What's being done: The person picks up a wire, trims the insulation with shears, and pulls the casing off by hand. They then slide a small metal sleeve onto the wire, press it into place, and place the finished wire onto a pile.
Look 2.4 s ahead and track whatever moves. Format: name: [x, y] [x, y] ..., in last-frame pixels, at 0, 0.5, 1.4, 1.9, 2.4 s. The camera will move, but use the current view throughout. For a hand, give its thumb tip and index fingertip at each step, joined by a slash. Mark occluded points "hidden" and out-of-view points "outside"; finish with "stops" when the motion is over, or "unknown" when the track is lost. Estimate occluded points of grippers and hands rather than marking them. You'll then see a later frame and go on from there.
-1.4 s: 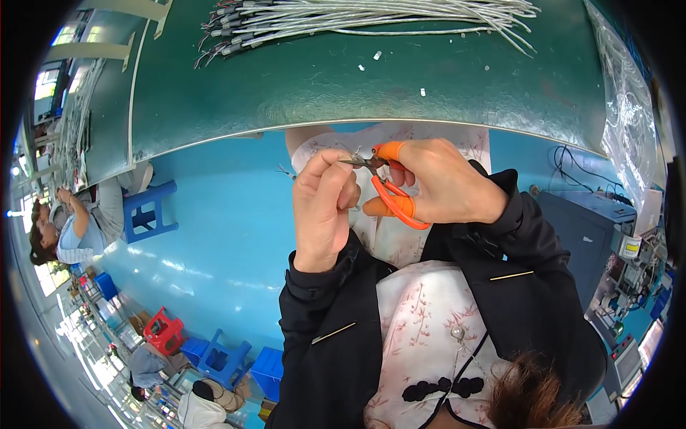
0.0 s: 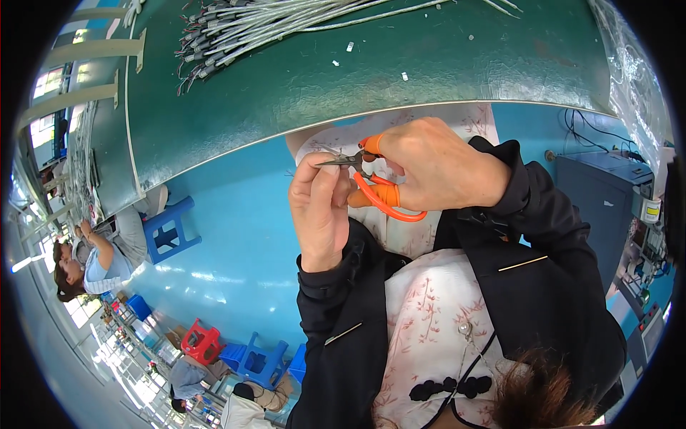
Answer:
right hand: [374, 185]/[382, 156] [375, 182]/[380, 151] [374, 178]/[371, 145] [376, 185]/[374, 148] [372, 189]/[380, 153]

